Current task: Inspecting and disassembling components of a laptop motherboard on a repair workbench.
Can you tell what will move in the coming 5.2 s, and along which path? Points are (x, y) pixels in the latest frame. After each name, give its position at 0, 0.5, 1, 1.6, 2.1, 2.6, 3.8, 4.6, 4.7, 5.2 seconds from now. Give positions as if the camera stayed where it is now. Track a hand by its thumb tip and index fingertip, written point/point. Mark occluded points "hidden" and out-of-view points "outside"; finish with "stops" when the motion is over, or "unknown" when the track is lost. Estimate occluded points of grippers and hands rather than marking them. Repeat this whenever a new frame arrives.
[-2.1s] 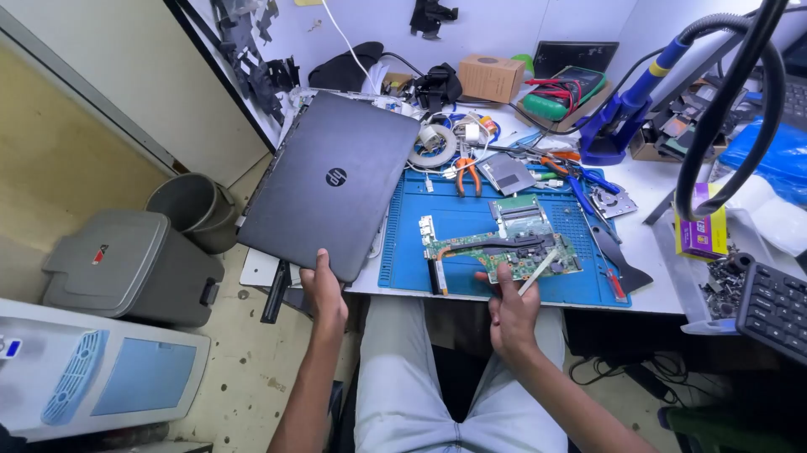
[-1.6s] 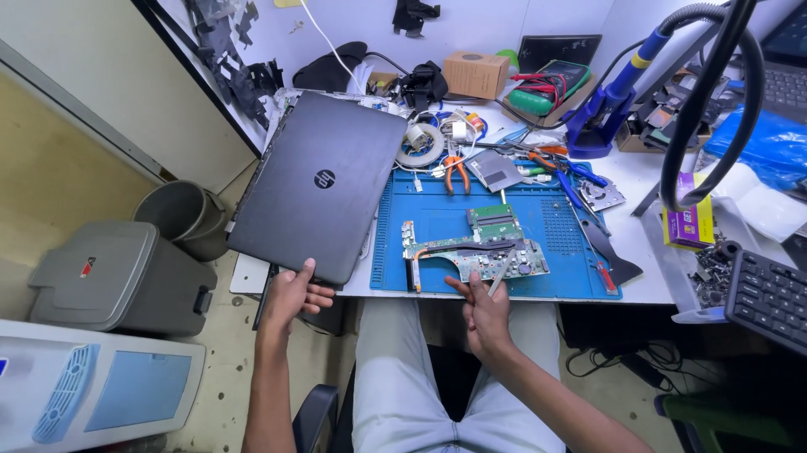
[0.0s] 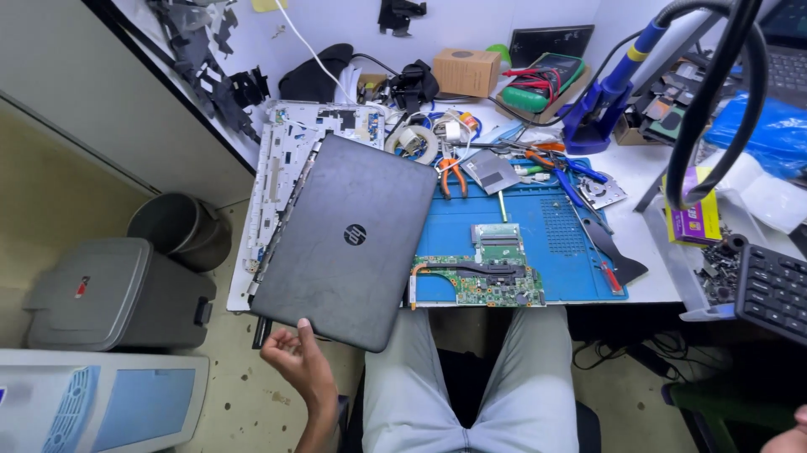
black HP laptop lid: (351, 238) (348, 234) (304, 193) (309, 193) (311, 194) (317, 201) (326, 216) (302, 161) stops
left hand: (301, 318)/(291, 329) (292, 312)/(297, 311) (266, 274)/(270, 279) (299, 265)/(257, 284) (318, 262)/(266, 270) (455, 273)/(455, 254) (281, 257)/(246, 254) (220, 190)/(220, 198) (220, 191)/(218, 195) (235, 187)/(216, 178)

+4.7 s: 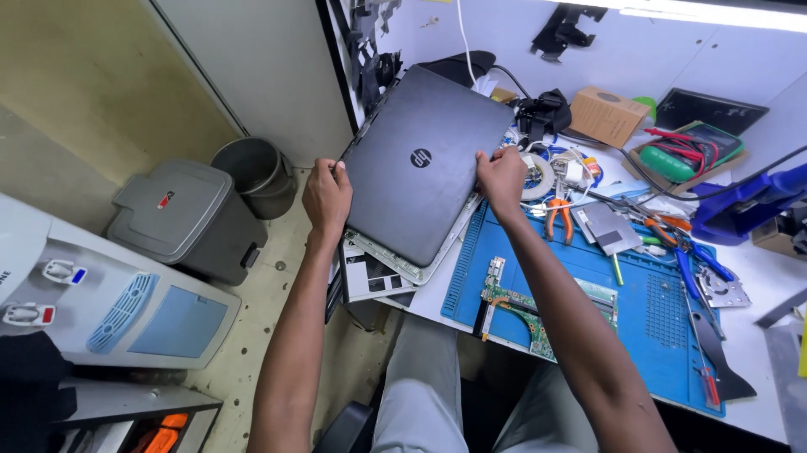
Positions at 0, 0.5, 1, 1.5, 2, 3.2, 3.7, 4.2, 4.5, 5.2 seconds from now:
green laptop motherboard: (555, 313) (555, 313) (556, 323) (557, 324) (564, 324) (585, 333) (585, 333) (580, 331) (579, 327) (577, 315)
red-handled screwdriver: (705, 369) (705, 369) (704, 354) (702, 340) (711, 360) (701, 345) (697, 362) (727, 359) (783, 359) (736, 307)
blue-handled pliers: (696, 263) (696, 263) (696, 263) (696, 263) (696, 263) (718, 279) (717, 270) stops
left hand: (339, 166)/(335, 169) (367, 171)/(354, 157) (536, 331)/(540, 303) (541, 313)/(541, 313) (547, 314)/(544, 314) (704, 267)/(686, 271) (610, 292)/(605, 276) (523, 326)/(528, 301) (524, 312)/(530, 302) (524, 300)/(527, 291)
right hand: (478, 155)/(491, 160) (493, 171)/(506, 172) (664, 294)/(665, 294) (710, 340)/(716, 347) (721, 348)/(709, 347) (711, 359)/(709, 355) (716, 382)/(717, 368) (754, 372)/(741, 365) outside/(800, 362) (777, 292)/(773, 274)

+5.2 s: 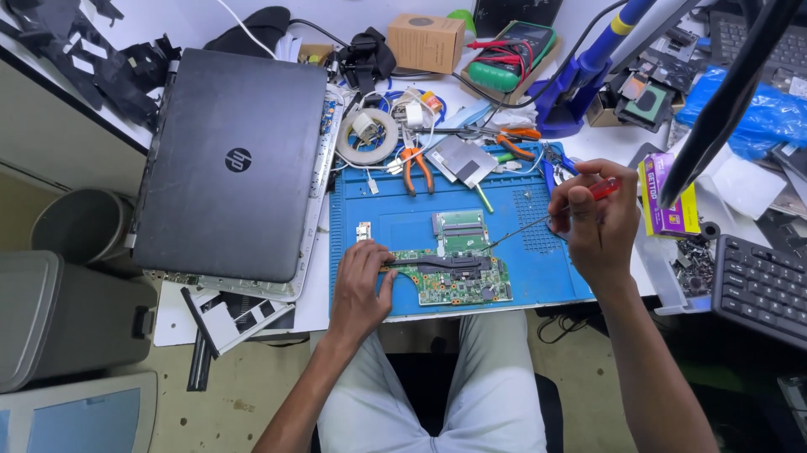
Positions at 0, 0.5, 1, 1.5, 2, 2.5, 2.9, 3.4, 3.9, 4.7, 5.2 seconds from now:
red-handled screwdriver: (562, 210) (537, 200) (523, 209) (517, 206) (487, 224) (492, 222) (482, 228) (483, 225) (502, 210) (503, 216) (497, 225)
left hand: (395, 271)/(394, 261) (390, 270)/(394, 259) (389, 269)/(393, 260) (388, 267)/(392, 259) (438, 253)/(449, 242) (480, 240)/(491, 236) (483, 244)/(481, 239) (488, 243)/(484, 235) (490, 239)/(483, 234) (493, 243)/(482, 238) (459, 251)/(467, 242)
right hand: (581, 188)/(578, 167) (538, 184)/(546, 151) (524, 190)/(533, 159) (514, 187)/(521, 166) (495, 223)/(488, 220) (499, 217)/(497, 209) (489, 220)/(486, 213) (494, 217)/(491, 212) (490, 191)/(513, 183) (489, 202)/(514, 195) (500, 196)/(499, 191)

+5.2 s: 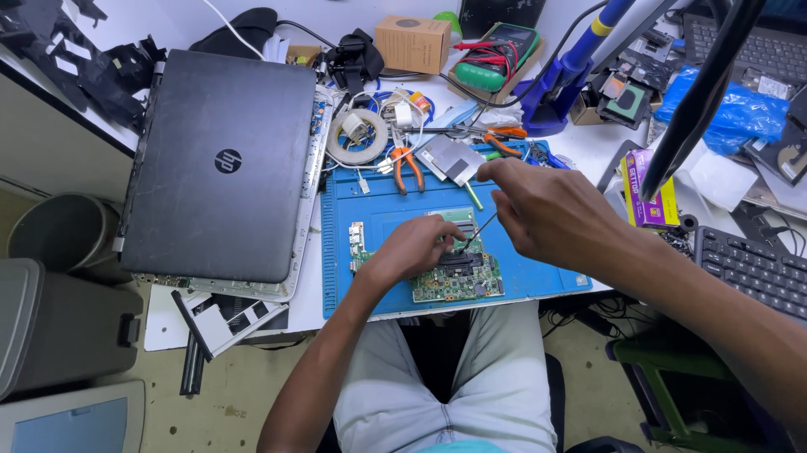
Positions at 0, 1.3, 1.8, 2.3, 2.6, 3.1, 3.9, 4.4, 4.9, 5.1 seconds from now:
red-handled screwdriver: (492, 219) (492, 217) (491, 223) (476, 227) (483, 217) (507, 209) (486, 208) (484, 207) (478, 218) (470, 223)
left hand: (453, 247)/(461, 238) (462, 252)/(458, 249) (465, 253)/(454, 249) (462, 257)/(455, 249) (461, 252)/(452, 251) (456, 248)/(456, 248) (438, 258)/(444, 251) stops
right hand: (494, 190)/(492, 186) (495, 199)/(505, 198) (497, 211)/(498, 196) (485, 218)/(496, 200) (494, 217)/(490, 202) (516, 203)/(520, 192) (485, 201)/(497, 189) (485, 203)/(490, 190) (484, 200)/(490, 201) (488, 218)/(476, 219)

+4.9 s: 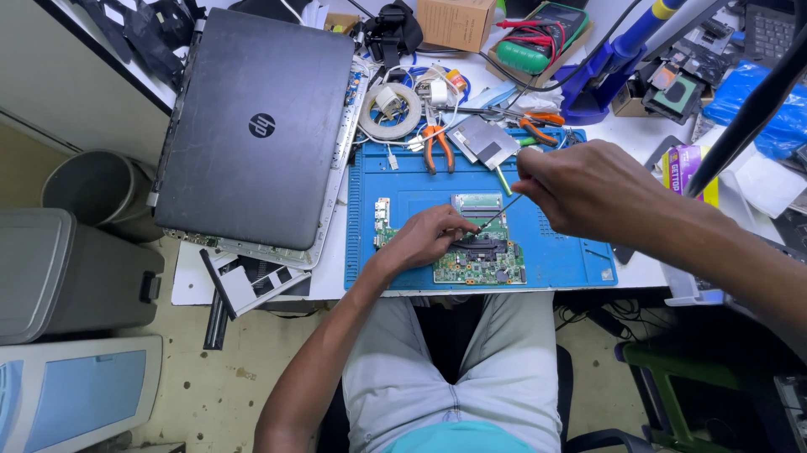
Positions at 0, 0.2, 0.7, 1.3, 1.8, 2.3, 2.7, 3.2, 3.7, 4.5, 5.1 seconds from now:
red-handled screwdriver: (516, 200) (507, 205) (498, 199) (485, 215) (494, 211) (499, 202) (500, 204) (508, 201) (545, 216) stops
left hand: (459, 234)/(474, 230) (463, 235)/(474, 233) (470, 235)/(476, 231) (474, 241)/(475, 224) (484, 225)/(495, 222) (497, 220)/(509, 212) (497, 214)/(500, 210) (503, 225)/(491, 206) (457, 245)/(454, 246) stops
right hand: (525, 182)/(530, 184) (526, 202)/(514, 201) (502, 181)/(507, 185) (503, 199)/(498, 202) (503, 190)/(493, 171) (513, 195)/(499, 185) (512, 194)/(509, 189) (511, 192)/(510, 181) (549, 209)/(552, 197) (542, 205)/(544, 196) (544, 203)/(541, 200)

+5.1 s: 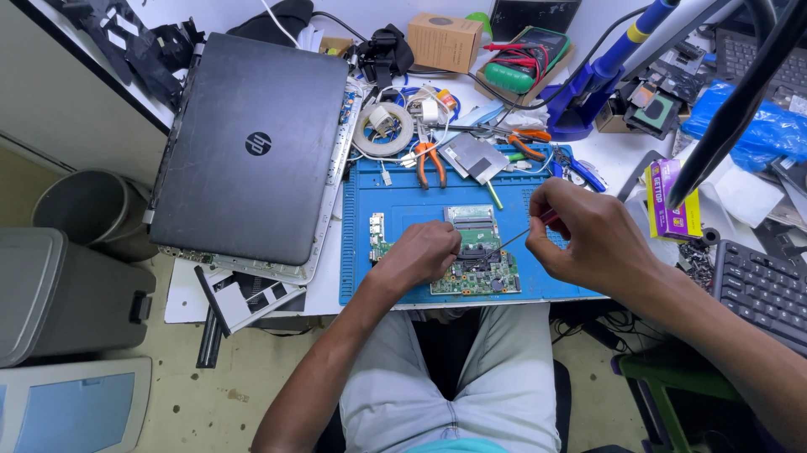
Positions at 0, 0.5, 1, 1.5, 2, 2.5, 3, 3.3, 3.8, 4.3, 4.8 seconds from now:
red-handled screwdriver: (531, 228) (530, 227) (518, 236) (489, 245) (504, 240) (517, 235) (526, 236) (514, 223) (518, 230) (552, 231) (546, 227)
left hand: (452, 257)/(449, 253) (454, 257)/(450, 254) (453, 258)/(449, 255) (453, 257)/(448, 255) (499, 256)/(510, 252) (506, 257)/(496, 250) (497, 250)/(511, 245) (502, 249)/(500, 242) (462, 256)/(462, 246) (458, 257)/(454, 253) (458, 259)/(456, 253)
right hand: (533, 216)/(530, 213) (534, 216)/(532, 209) (515, 217)/(536, 217) (512, 238)/(487, 241) (505, 217)/(503, 201) (500, 209)/(509, 207) (517, 211)/(521, 191) (503, 206)/(514, 199) (511, 213)/(511, 186) (558, 212)/(557, 191) (551, 209)/(549, 192)

